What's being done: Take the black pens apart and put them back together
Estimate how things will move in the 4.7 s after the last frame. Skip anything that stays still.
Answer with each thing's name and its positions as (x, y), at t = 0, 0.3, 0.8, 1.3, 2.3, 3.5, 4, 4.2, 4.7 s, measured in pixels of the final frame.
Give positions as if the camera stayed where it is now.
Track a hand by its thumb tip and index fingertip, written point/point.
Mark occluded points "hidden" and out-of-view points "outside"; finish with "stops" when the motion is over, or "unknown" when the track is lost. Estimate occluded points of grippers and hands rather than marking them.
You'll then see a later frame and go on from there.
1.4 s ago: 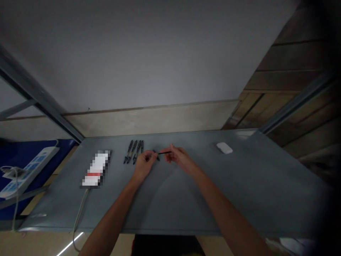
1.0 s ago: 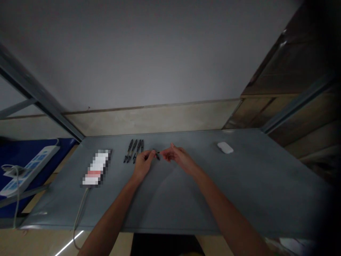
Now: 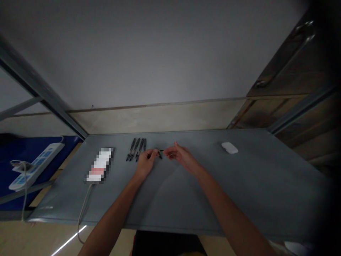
black retractable pen: (163, 151) (164, 151) (164, 151) (163, 151) (167, 152) (144, 150) (152, 153) (154, 155) (155, 156)
black pen grip section: (160, 155) (160, 155) (160, 155) (160, 155) hidden (156, 152) (163, 149) (175, 145) (173, 145)
left hand: (157, 150)/(159, 157) (158, 151)/(159, 152) (158, 151)/(157, 155) (156, 149)/(157, 154) (161, 154)/(161, 154) (145, 144)/(150, 149) (156, 151)/(157, 152) (159, 154)/(159, 154) (160, 155)/(161, 155)
right hand: (174, 142)/(165, 152) (173, 142)/(162, 148) (171, 144)/(163, 149) (172, 143)/(163, 151) (175, 141)/(169, 151) (159, 161)/(155, 157) (166, 151)/(164, 150) (176, 141)/(174, 142) (177, 140)/(175, 141)

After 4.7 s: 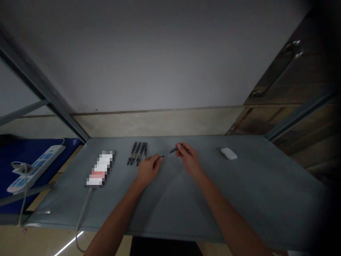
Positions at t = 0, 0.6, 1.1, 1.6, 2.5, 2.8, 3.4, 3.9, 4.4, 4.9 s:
black retractable pen: (156, 161) (159, 159) (162, 161) (160, 161) (160, 163) (160, 163) (156, 156) (168, 152) (175, 159) (173, 163)
black pen grip section: (174, 150) (165, 157) hidden hidden hidden hidden hidden hidden hidden hidden
left hand: (161, 159)/(162, 159) (163, 161)/(161, 158) (164, 163)/(164, 162) (164, 162)/(163, 163) (165, 165)/(166, 161) (165, 164)/(165, 164) (155, 153)/(158, 150) (158, 154)/(162, 155) (171, 170)/(172, 168) (166, 160)/(171, 168)
right hand: (178, 145)/(176, 146) (167, 153)/(165, 154) (165, 155)/(169, 166) (166, 157)/(170, 165) (165, 157)/(170, 166) (165, 157)/(171, 165) (163, 158)/(159, 153) (176, 147)/(174, 147) (183, 142)/(177, 151) (178, 147)/(179, 154)

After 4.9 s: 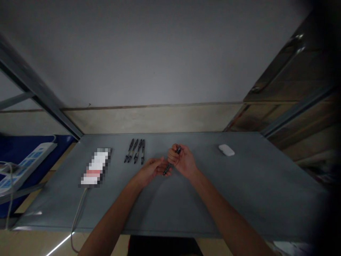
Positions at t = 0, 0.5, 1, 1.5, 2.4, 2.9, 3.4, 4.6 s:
black retractable pen: (172, 160) (173, 159) (174, 161) (174, 159) (175, 159) (184, 148) (188, 149) (173, 145)
left hand: (165, 157)/(170, 165) (165, 157)/(170, 165) (164, 159)/(172, 165) (163, 157)/(172, 163) (158, 155)/(170, 162) (155, 153)/(167, 157) (154, 153)/(164, 153) (160, 141)/(170, 142)
right hand: (178, 143)/(179, 151) (179, 145)/(179, 149) (181, 145)/(182, 151) (182, 144)/(180, 150) (181, 146)/(184, 155) (195, 136)/(193, 147) (191, 140)/(189, 152) (183, 135)/(183, 142)

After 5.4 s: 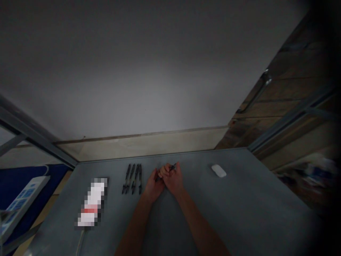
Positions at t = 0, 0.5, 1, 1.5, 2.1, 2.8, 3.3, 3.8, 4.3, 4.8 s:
black retractable pen: (168, 171) (167, 170) (166, 171) (169, 169) (185, 167) (181, 166) (173, 170) (141, 174) (137, 170) hidden
black retractable pen: (140, 178) (140, 178) (140, 178) (140, 178) (140, 178) (140, 178) (140, 178) (140, 178) (140, 178) (154, 170)
left hand: (158, 169)/(162, 174) (159, 170)/(163, 173) (158, 170)/(162, 170) (158, 169)/(163, 171) (157, 168)/(165, 166) (158, 168)/(165, 167) (169, 177)/(169, 173) (136, 167)/(135, 167) (141, 169)/(134, 163) (147, 171)/(136, 167)
right hand: (178, 161)/(171, 172) (176, 164)/(167, 176) (163, 167)/(162, 178) (169, 165)/(165, 176) (182, 160)/(180, 170) (186, 158)/(179, 166) (174, 162)/(166, 166) (173, 162)/(168, 166) (177, 161)/(172, 164) (160, 171)/(156, 167)

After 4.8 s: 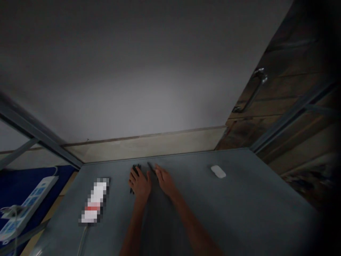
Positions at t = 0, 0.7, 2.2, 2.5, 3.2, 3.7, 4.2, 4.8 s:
left hand: (146, 172)/(135, 168) (141, 182)/(136, 174) (164, 178)/(166, 167) (163, 173)/(164, 164) (161, 202)/(164, 187) (156, 190)/(156, 177) (155, 190)/(157, 177) (152, 179)/(154, 170)
right hand: (157, 171)/(154, 168) (160, 173)/(156, 178) (162, 176)/(164, 167) (162, 172)/(163, 163) (164, 201)/(164, 186) (158, 185)/(157, 173) stops

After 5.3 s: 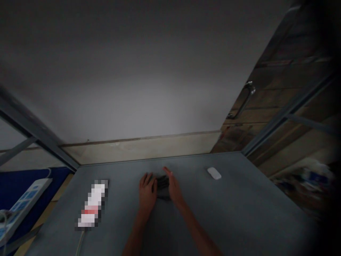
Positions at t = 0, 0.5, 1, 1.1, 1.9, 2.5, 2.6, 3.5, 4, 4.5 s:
left hand: (155, 181)/(156, 177) (161, 188)/(159, 178) (161, 195)/(160, 179) (161, 195)/(160, 179) (159, 191)/(162, 179) (165, 181)/(160, 169) (165, 178)/(162, 168) (164, 181)/(163, 172) (164, 180)/(164, 175) (162, 179)/(160, 171)
right hand: (171, 173)/(163, 168) (178, 178)/(166, 172) (176, 180)/(165, 175) (173, 183)/(165, 177) (176, 171)/(167, 165) (171, 171)/(162, 168) (173, 171)/(163, 167) (174, 168)/(165, 160) (180, 170)/(168, 162) (177, 167)/(167, 162)

